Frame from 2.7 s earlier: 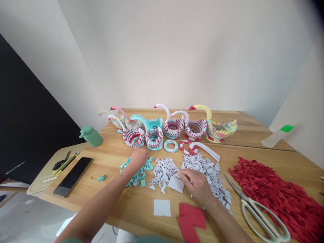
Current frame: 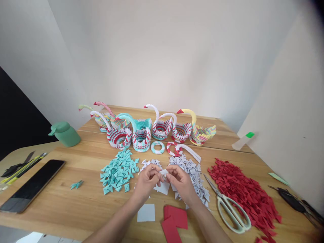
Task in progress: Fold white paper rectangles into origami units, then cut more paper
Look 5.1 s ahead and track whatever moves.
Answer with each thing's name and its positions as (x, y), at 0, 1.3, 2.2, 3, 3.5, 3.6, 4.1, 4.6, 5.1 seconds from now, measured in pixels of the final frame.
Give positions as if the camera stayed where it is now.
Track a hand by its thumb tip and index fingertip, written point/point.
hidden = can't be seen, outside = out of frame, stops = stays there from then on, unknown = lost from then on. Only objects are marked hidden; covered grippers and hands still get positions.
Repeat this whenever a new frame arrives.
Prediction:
left hand: (161, 175)/(160, 172) (165, 174)/(163, 174) (163, 173)/(163, 177) (166, 174)/(163, 174) (165, 174)/(161, 171) (164, 173)/(160, 171) (164, 175)/(164, 177) stops

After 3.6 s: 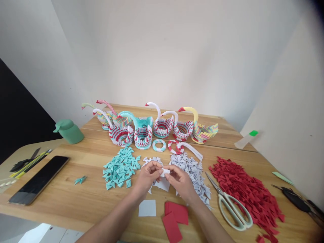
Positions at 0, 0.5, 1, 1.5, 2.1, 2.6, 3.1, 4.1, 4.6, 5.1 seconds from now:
left hand: (165, 170)/(161, 168) (165, 172)/(165, 174) (163, 170)/(164, 173) (162, 172)/(165, 175) (161, 173)/(167, 166) (162, 171)/(164, 165) (162, 172)/(165, 166) (162, 174)/(166, 164) (162, 173)/(164, 162) (167, 174)/(171, 171)
right hand: (166, 174)/(163, 169) (167, 172)/(163, 170) (167, 172)/(163, 170) (167, 173)/(163, 169) (167, 173)/(166, 171) (165, 173)/(163, 170) (168, 172)/(165, 177) (167, 169)/(167, 169) (168, 169)/(167, 169) (171, 169)/(170, 158)

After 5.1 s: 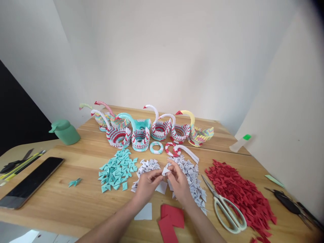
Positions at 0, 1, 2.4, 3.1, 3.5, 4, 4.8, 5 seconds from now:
small white paper piece: (166, 170) (159, 172) (162, 175) (162, 174) (161, 174) (164, 176) stops
left hand: (164, 176)/(167, 173) (158, 172)/(157, 177) (165, 176)/(161, 180) (161, 175)/(161, 180) (158, 175)/(159, 180) (162, 175)/(163, 180) stops
right hand: (168, 170)/(166, 160) (160, 177)/(158, 169) (164, 172)/(165, 175) (164, 172)/(164, 173) (163, 174)/(163, 176) (164, 173)/(166, 177) (169, 171)/(169, 176) (168, 169)/(169, 175)

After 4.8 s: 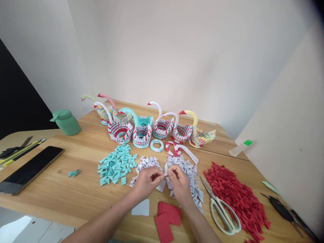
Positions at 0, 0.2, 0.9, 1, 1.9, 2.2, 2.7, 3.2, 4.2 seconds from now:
small white paper piece: (166, 175) (166, 174) (160, 172) (160, 171) (163, 173) (164, 172) (161, 170) (157, 168) (159, 171)
white-handled scissors: (217, 202) (217, 202) (217, 202) (217, 202) (217, 202) (217, 202) (217, 202) (216, 202) (175, 202)
left hand: (163, 176)/(163, 181) (163, 176)/(164, 181) (161, 172)/(159, 175) (160, 169)/(159, 176) (162, 172)/(162, 177) (164, 172)/(163, 176) (161, 169)/(163, 169) (157, 166)/(158, 166) (159, 166)/(160, 170)
right hand: (169, 169)/(169, 175) (169, 167)/(169, 174) (164, 173)/(160, 174) (166, 174)/(159, 173) (166, 173)/(163, 174) (168, 173)/(165, 175) (166, 172)/(162, 171) (221, 206)/(216, 201) (180, 209)/(174, 198)

